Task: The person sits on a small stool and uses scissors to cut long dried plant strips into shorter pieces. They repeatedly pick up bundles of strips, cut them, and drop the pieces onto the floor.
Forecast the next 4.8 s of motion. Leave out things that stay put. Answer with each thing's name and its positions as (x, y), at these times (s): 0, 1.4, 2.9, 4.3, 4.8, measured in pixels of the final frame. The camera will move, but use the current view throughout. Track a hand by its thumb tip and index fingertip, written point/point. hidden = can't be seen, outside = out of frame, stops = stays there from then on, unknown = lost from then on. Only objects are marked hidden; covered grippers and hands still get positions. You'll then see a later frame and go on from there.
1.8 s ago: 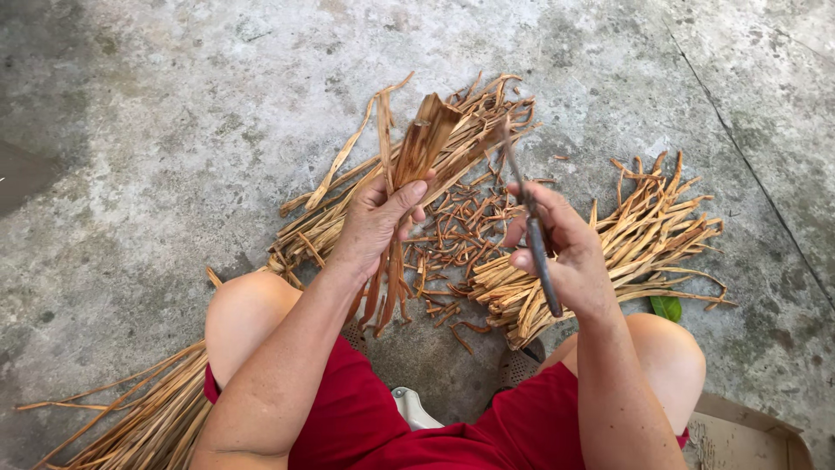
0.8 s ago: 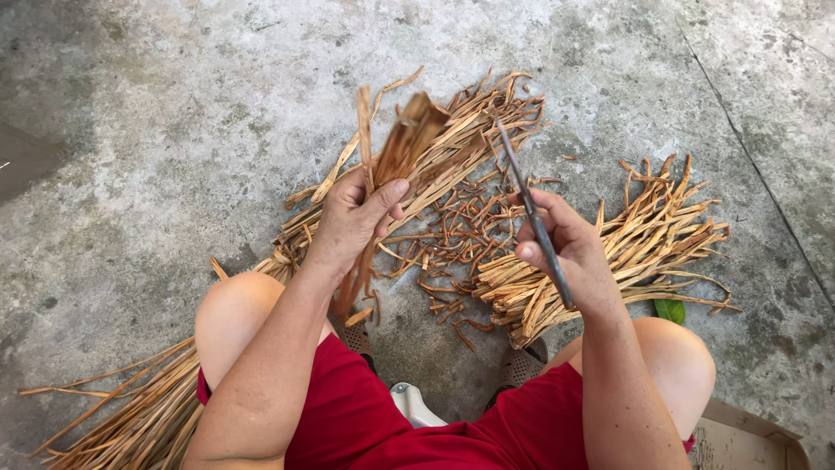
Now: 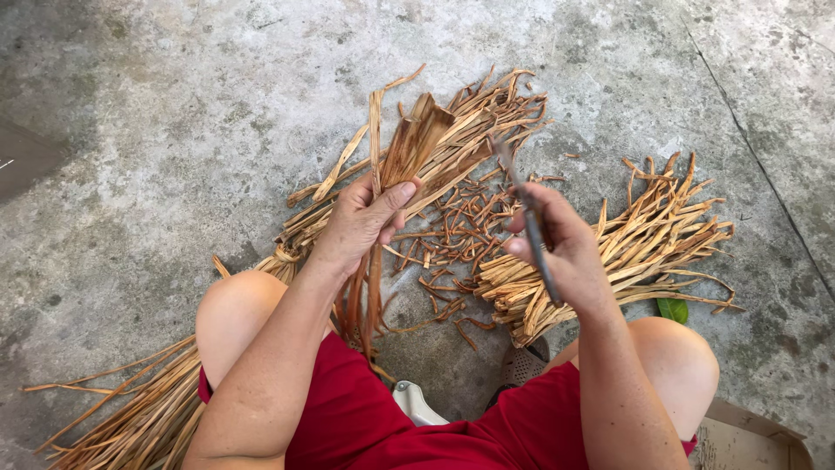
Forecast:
metal scissors: (528, 215) (504, 213) (492, 237) (513, 221) (529, 227)
bundle of dried plant strips: (388, 202) (392, 201) (401, 207) (403, 215) (409, 216)
left hand: (409, 187)/(414, 189) (403, 178)/(411, 188) (424, 201)/(420, 198) (434, 221)/(435, 171) (441, 239)/(426, 192)
right hand: (507, 245)/(520, 192) (491, 249)/(504, 197) (481, 274)/(479, 225) (489, 247)/(493, 210) (495, 243)/(513, 192)

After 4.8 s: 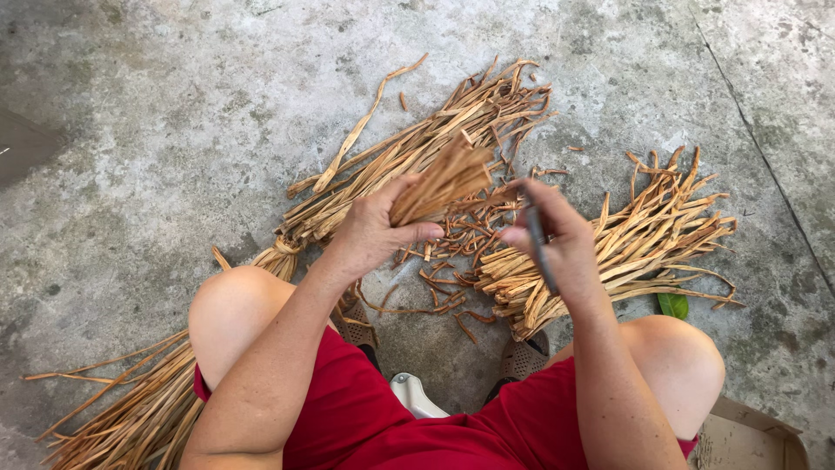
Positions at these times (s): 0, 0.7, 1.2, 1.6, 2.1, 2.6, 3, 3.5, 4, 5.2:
metal scissors: (532, 222) (521, 184) (598, 168) (673, 214) (640, 211) (683, 213) (505, 228) (501, 221) (567, 208) (516, 234)
bundle of dried plant strips: (411, 209) (441, 223) (502, 219) (529, 217) (395, 154) (333, 125) (395, 143) (421, 159) (424, 159) (440, 176)
left hand: (443, 233)/(429, 185) (473, 251)/(456, 217) (512, 261)/(493, 197) (453, 187)/(499, 188) (279, 52)/(295, 48) (325, 86)/(368, 96) (417, 141)/(432, 141) (450, 179)/(450, 166) (439, 179)/(439, 168) (440, 208)/(431, 206)
right hand: (498, 237)/(517, 185) (496, 224)/(524, 167) (525, 199)/(576, 150) (595, 221)/(655, 185) (583, 209)/(614, 185) (648, 217)/(673, 192) (481, 270)/(510, 200) (479, 254)/(508, 198) (528, 230)/(551, 193) (487, 252)/(510, 212)

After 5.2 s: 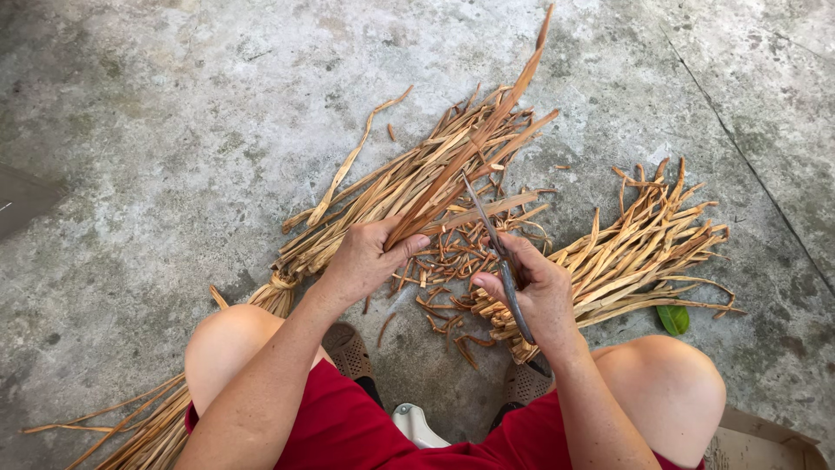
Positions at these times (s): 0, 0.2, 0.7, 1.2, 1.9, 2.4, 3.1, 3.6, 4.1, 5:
metal scissors: (502, 261) (503, 261) (502, 262) (525, 247) (555, 238) (537, 240) (496, 240) (513, 239) (553, 237) (430, 259)
bundle of dried plant strips: (424, 209) (420, 208) (421, 219) (416, 221) (366, 241) (333, 223) (347, 233) (345, 236) (369, 280) (387, 213)
left hand: (425, 240)/(417, 238) (420, 237)/(416, 234) (424, 250)/(419, 248) (413, 240)/(429, 239) (365, 258)/(392, 260) (329, 226)/(361, 225) (345, 240)/(378, 246) (352, 241)/(381, 248) (372, 299)/(394, 306) (384, 190)/(413, 206)
right hand: (474, 280)/(495, 240) (476, 284)/(490, 248) (475, 285)/(492, 245) (496, 268)/(507, 239) (542, 258)/(531, 225) (519, 263)/(510, 235) (474, 265)/(477, 235) (492, 256)/(490, 236) (543, 262)/(527, 220) (404, 307)/(419, 251)

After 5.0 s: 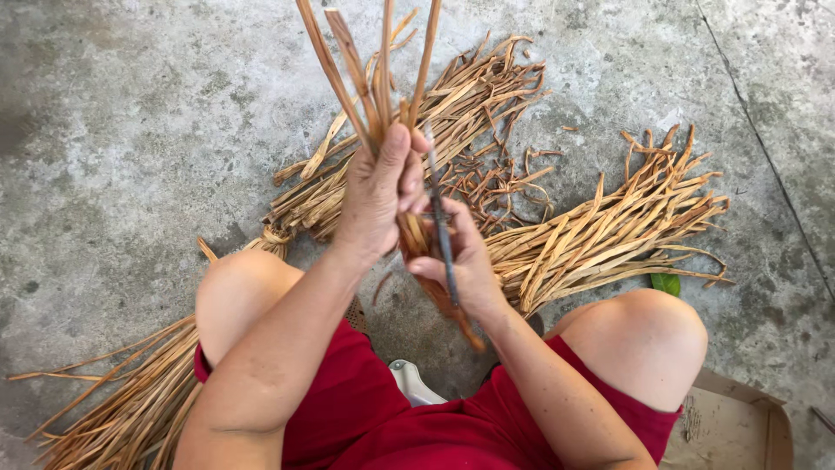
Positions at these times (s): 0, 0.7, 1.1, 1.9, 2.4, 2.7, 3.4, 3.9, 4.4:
metal scissors: (440, 215) (763, 180) outside outside outside (817, 230) (732, 174) (733, 157) (546, 201)
bundle of dried plant strips: (394, 163) (599, 189) (643, 229) (619, 235) hidden hidden hidden hidden hidden
bundle of dried plant strips: hidden hidden hidden hidden hidden (394, 145) (388, 132) (373, 101) (425, 141)
left hand: (396, 135)/(425, 156) (537, 247)/(534, 219) (588, 269)/(575, 239) (543, 283)/(566, 234) (467, 224)/(462, 203) (358, 195)/(331, 158) (366, 170)/(357, 145) (381, 109)/(376, 103) (418, 103)/(441, 102)
right hand: (411, 264)/(428, 207) (698, 154)/(726, 136) outside outside unknown

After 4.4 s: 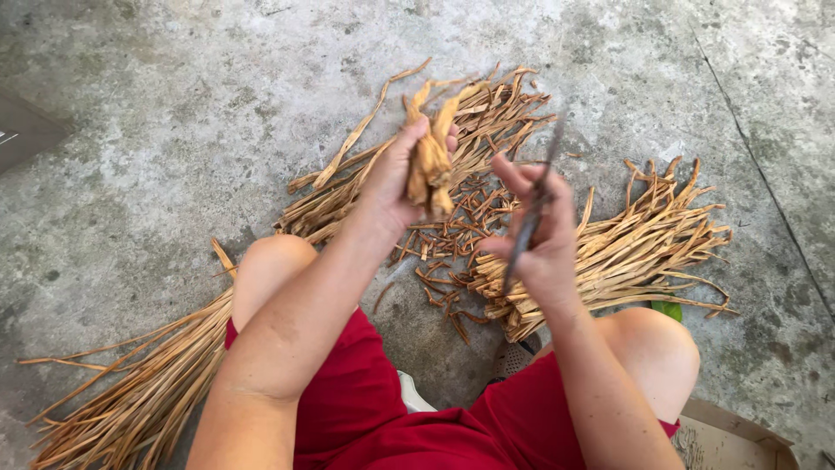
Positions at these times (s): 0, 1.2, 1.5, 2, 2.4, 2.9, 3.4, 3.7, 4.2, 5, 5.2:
metal scissors: (535, 206) (590, 229) (649, 177) (572, 182) (585, 186) (539, 211) (553, 227) (546, 213) stops
bundle of dried plant strips: (431, 154) (456, 204) (448, 200) (453, 216) (404, 189) (412, 204) (414, 200) (408, 204) (395, 180) (402, 187) (410, 190)
left hand: (423, 116)/(445, 117) (475, 232)/(482, 203) (463, 215)/(479, 206) (463, 219)/(482, 207) (418, 193)/(431, 170) (422, 214)/(437, 200) (431, 214)/(431, 205) (400, 180)/(428, 195) (403, 176)/(399, 169) (413, 185)/(412, 173) (422, 196)/(415, 185)
right hand: (482, 245)/(528, 169) (569, 235)/(585, 166) (596, 213)/(617, 156) (526, 200)/(564, 157) (559, 218)/(574, 158) (522, 258)/(529, 194) (519, 244)/(540, 183) (519, 248)/(533, 187) (516, 255)/(527, 196) (513, 249)/(530, 190) (514, 248)/(532, 188)

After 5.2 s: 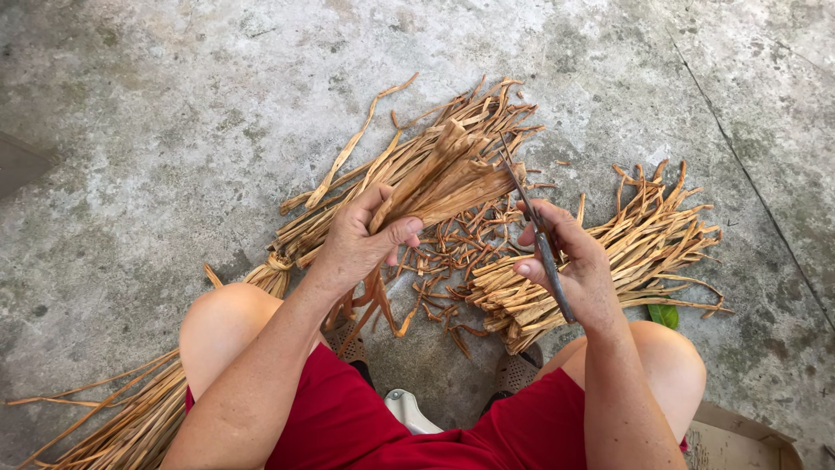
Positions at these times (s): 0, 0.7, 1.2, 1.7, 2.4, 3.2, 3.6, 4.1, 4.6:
metal scissors: (539, 232) (573, 224) (518, 234) (498, 198) (625, 206) (581, 224) (553, 228) (544, 252) (506, 237)
bundle of dried plant strips: (404, 211) (413, 226) (417, 232) (457, 253) (529, 227) (360, 143) (345, 155) (338, 135) (413, 170)
left hand: (418, 220)/(410, 209) (437, 253)/(425, 220) (441, 254)/(427, 225) (464, 274)/(464, 269) (446, 227)/(502, 253) (293, 66)/(311, 65) (272, 57)/(308, 47) (368, 143)/(393, 127) (433, 201)/(440, 177)
right hand: (513, 268)/(527, 208) (532, 251)/(553, 193) (501, 266)/(511, 213) (455, 257)/(474, 191) (537, 228)/(596, 181) (526, 236)/(541, 209) (518, 223)/(521, 219) (516, 252)/(533, 200) (481, 273)/(504, 209)

